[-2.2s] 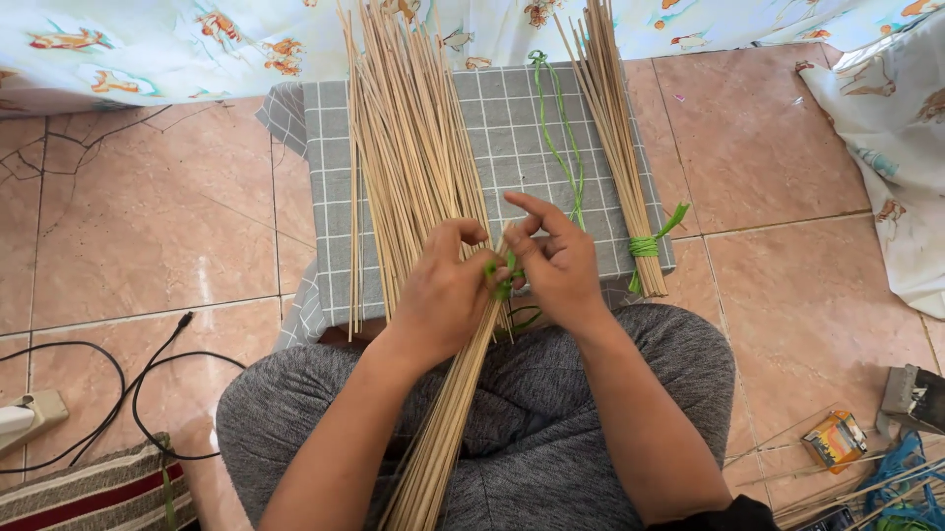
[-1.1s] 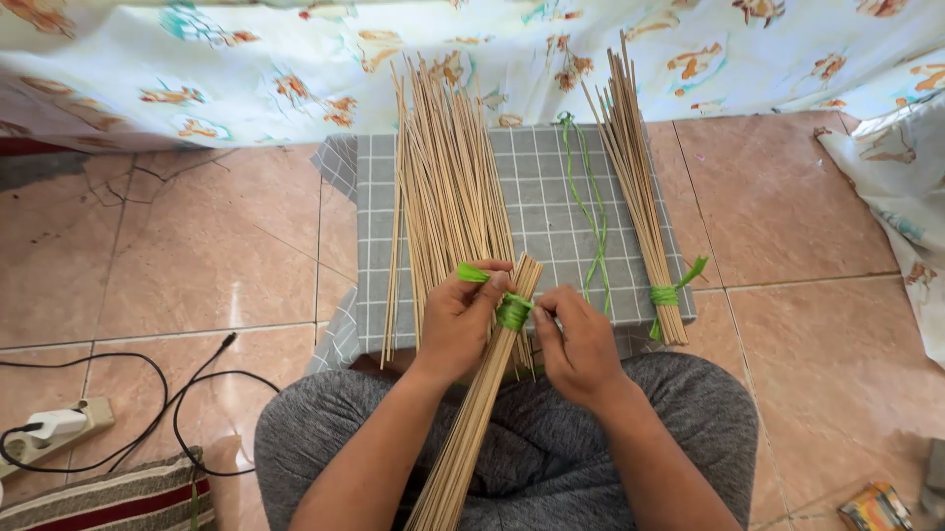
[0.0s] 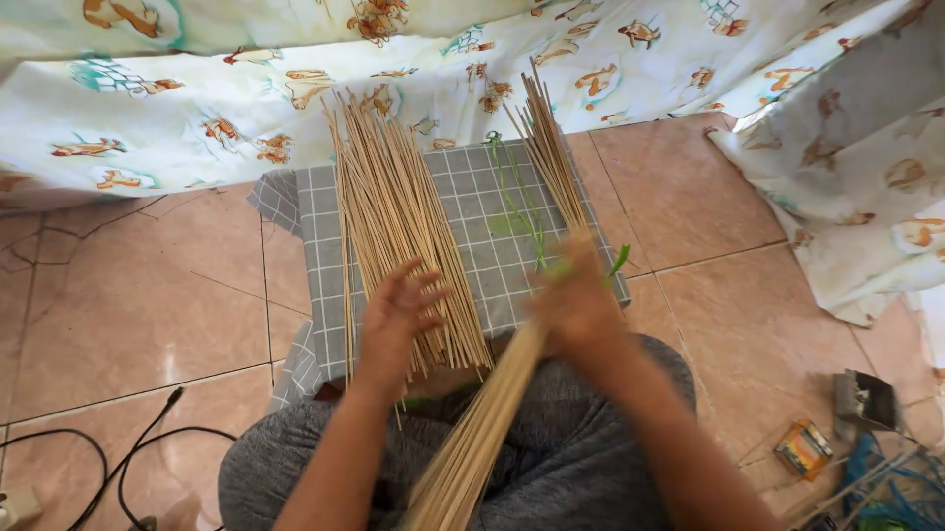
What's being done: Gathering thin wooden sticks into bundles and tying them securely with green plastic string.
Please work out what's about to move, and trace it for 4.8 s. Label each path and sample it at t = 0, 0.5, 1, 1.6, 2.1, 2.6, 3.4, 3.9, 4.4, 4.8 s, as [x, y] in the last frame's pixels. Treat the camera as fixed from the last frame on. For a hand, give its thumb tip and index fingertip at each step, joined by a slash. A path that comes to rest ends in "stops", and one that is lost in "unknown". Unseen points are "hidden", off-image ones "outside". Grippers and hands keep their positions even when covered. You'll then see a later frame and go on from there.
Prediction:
bundle of wooden sticks tied with green string: [492, 413] [576, 198] [554, 196] [563, 197] [552, 203] [577, 206] stops
left hand: [417, 279]/[424, 264] [386, 281]/[392, 277] [408, 289]/[412, 285] [429, 293]/[431, 288] [371, 291]/[340, 286] [403, 274]/[356, 277] [403, 267]/[357, 268] [402, 266]/[364, 268] [391, 269]/[367, 265] [394, 265]/[380, 257]
right hand: [534, 298]/[521, 310] [635, 322]/[649, 283] [556, 280]/[565, 245] [569, 280]/[563, 264] [541, 276]/[545, 263] [529, 281]/[535, 265] [528, 287]/[532, 268] stops

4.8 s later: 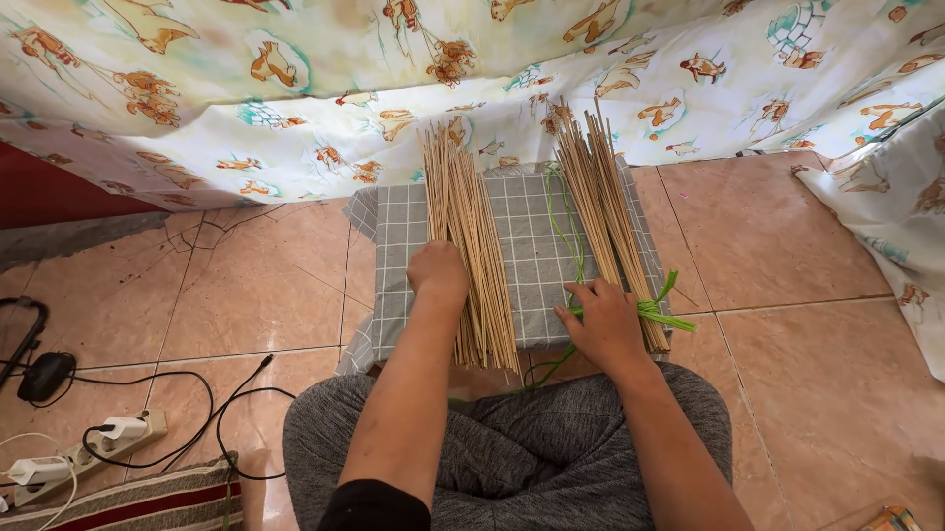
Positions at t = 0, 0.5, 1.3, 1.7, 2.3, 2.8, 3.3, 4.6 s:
bundle of thin wooden sticks: [439, 229] [429, 228] [418, 235] [429, 253] [433, 256] [428, 254] [404, 196] [609, 166]
single thin wooden stick: hidden hidden [501, 253] [498, 250] [518, 256] [531, 253] [521, 207] hidden
left hand: [448, 270]/[437, 262] [432, 265]/[416, 256] [421, 264]/[402, 252] [455, 261]/[425, 266] [453, 264]/[445, 274] [444, 247]/[445, 264] [443, 240]/[450, 251] [570, 265]/[557, 264]
right hand: [562, 308]/[567, 289] [562, 312]/[567, 290] [559, 309]/[564, 288] [535, 302]/[537, 290] [564, 302]/[554, 304] [576, 298]/[562, 298] [561, 313]/[544, 310] [527, 208]/[554, 154]

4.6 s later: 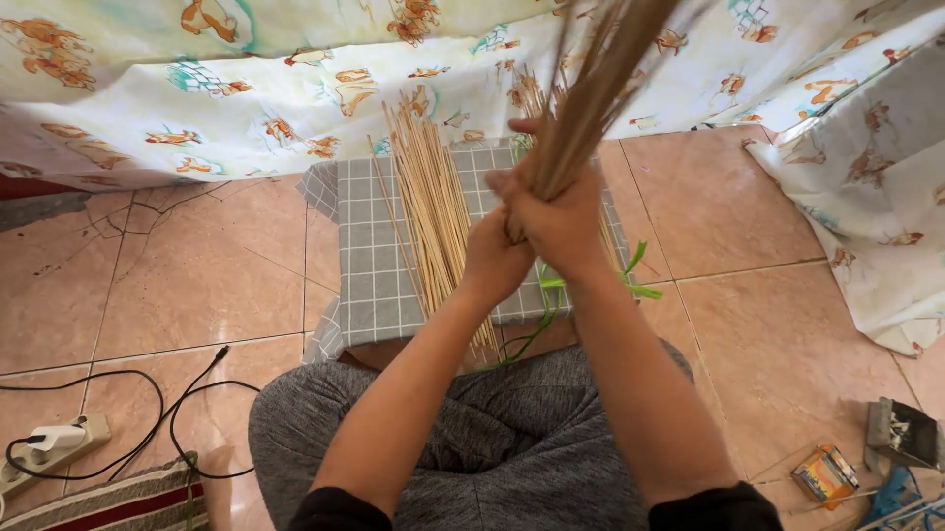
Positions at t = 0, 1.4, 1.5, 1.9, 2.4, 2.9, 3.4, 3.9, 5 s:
bundle of thin wooden sticks: [573, 133] [559, 143] [558, 142] [571, 149] [552, 142] [548, 137] [585, 149] [571, 151] [442, 172]
left hand: [535, 238]/[522, 238] [531, 245]/[516, 256] [531, 239]/[521, 245] [529, 241]/[523, 219] [536, 247]/[529, 235] [539, 249]/[532, 246] [522, 259]/[525, 259] [539, 253]/[533, 276] [472, 264]/[478, 284]
right hand: [492, 178]/[518, 119] [489, 203]/[518, 169] [491, 209]/[510, 215] [510, 202]/[522, 178] [500, 207]/[500, 199] [503, 199]/[507, 182] [523, 204]/[521, 197] [503, 189]/[531, 155] [582, 223]/[579, 216]

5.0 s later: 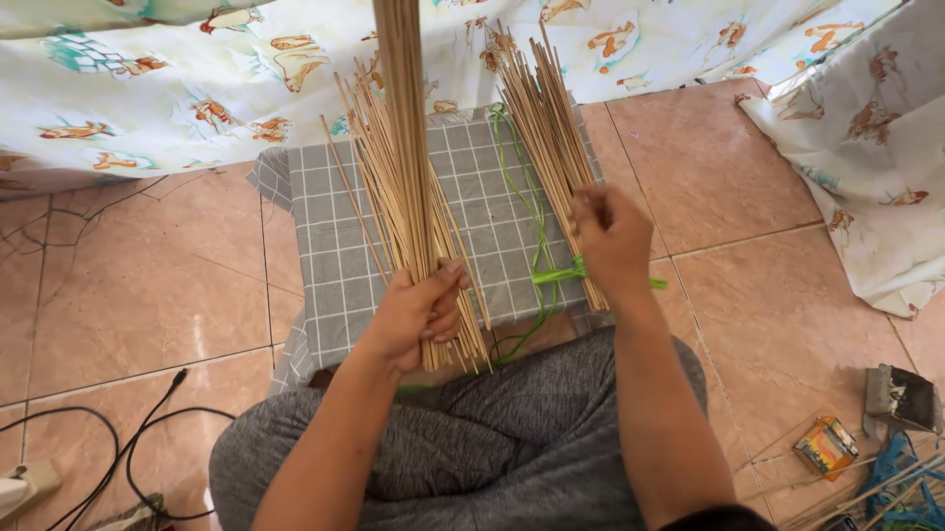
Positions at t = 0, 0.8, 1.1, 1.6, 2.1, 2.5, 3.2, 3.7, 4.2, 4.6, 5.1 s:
bundle of thin wooden sticks: [409, 155] [399, 145] [374, 146] [328, 147] [388, 146] [346, 137] [349, 164] [285, 198] [227, 373] [259, 380] [308, 379]
green plastic string: [532, 214] [505, 199] [477, 293] [458, 361] [413, 302] [398, 303] [458, 399] [469, 399] [457, 403] [460, 402] [461, 412]
left hand: [453, 262]/[461, 286] [455, 254]/[469, 264] [432, 235]/[455, 245] [401, 229]/[421, 242] [422, 253]/[427, 273] [394, 224]/[400, 253] [455, 252]/[466, 221] [428, 258]/[250, 229] [467, 336]/[430, 348] [423, 307]/[386, 338] [467, 294]/[447, 277]
right hand: [576, 203]/[573, 195] [506, 213]/[501, 193] [496, 299]/[479, 293] [483, 369]/[480, 359] [614, 184]/[586, 167] [655, 178]/[659, 166] [441, 325]/[426, 305] [465, 293]/[482, 282] [452, 331]/[451, 302] [513, 252]/[514, 181] [482, 273]/[486, 311]

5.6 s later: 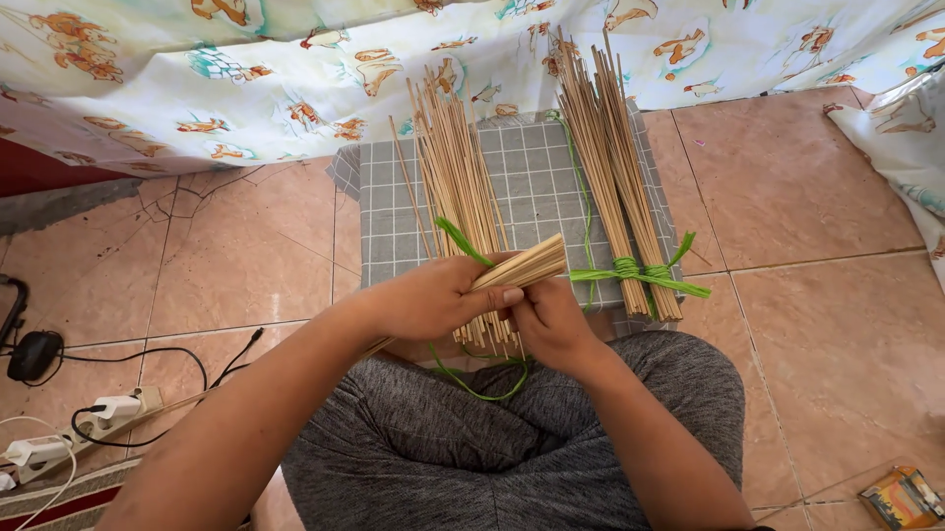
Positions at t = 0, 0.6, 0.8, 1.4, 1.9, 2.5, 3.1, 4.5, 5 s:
bundle of thin wooden sticks: [362, 351] [284, 340] [284, 364] [345, 347] [344, 348] [289, 338] [277, 347] [301, 354] [314, 385]
green plastic string: [492, 397] [512, 287] [508, 278] [487, 363] [494, 365] [522, 344] [509, 342] [548, 395] [550, 419]
left hand: [517, 291]/[512, 264] [502, 397]/[476, 393] [497, 387]/[466, 383] [505, 308]/[488, 306] [525, 331]/[524, 289] [501, 370]/[488, 356] [479, 356]/[455, 329] [484, 404]/[485, 380] [512, 445]/[490, 422]
right hand: [512, 282]/[501, 313] [542, 265]/[539, 276] [570, 261]/[548, 274] [531, 336]/[520, 311] [533, 305]/[518, 314] [569, 336]/[562, 336] [561, 407]/[580, 395] [602, 329]/[583, 310] [584, 365]/[568, 358]

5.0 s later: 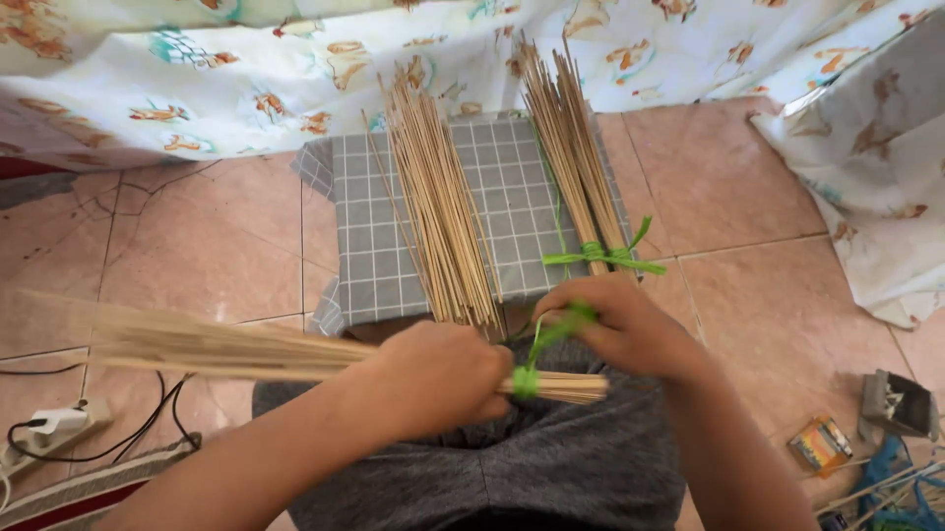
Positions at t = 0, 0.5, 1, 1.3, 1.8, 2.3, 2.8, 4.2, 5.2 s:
bundle of thin wooden sticks: [295, 357] [268, 340] [275, 348] [242, 362] [253, 382] [275, 415] [426, 420] [444, 350] [440, 348]
green plastic string: [526, 378] [513, 367] [507, 369] [476, 309] [486, 320] [520, 350] [498, 292] [485, 242] [479, 246]
left hand: [491, 404]/[469, 386] [470, 376]/[458, 371] [476, 379]/[450, 371] [447, 319]/[434, 321] [443, 323]/[437, 333] [533, 378]/[490, 363] [492, 294]/[496, 273] [478, 251]/[476, 247] [479, 250]/[488, 245]
right hand: [555, 325]/[540, 321] [576, 300]/[565, 298] [557, 304]/[546, 298] [518, 429]/[527, 414] [506, 383]/[498, 394] [524, 352]/[524, 378] [510, 295]/[518, 314] [490, 247]/[494, 239] [488, 231]/[481, 248]

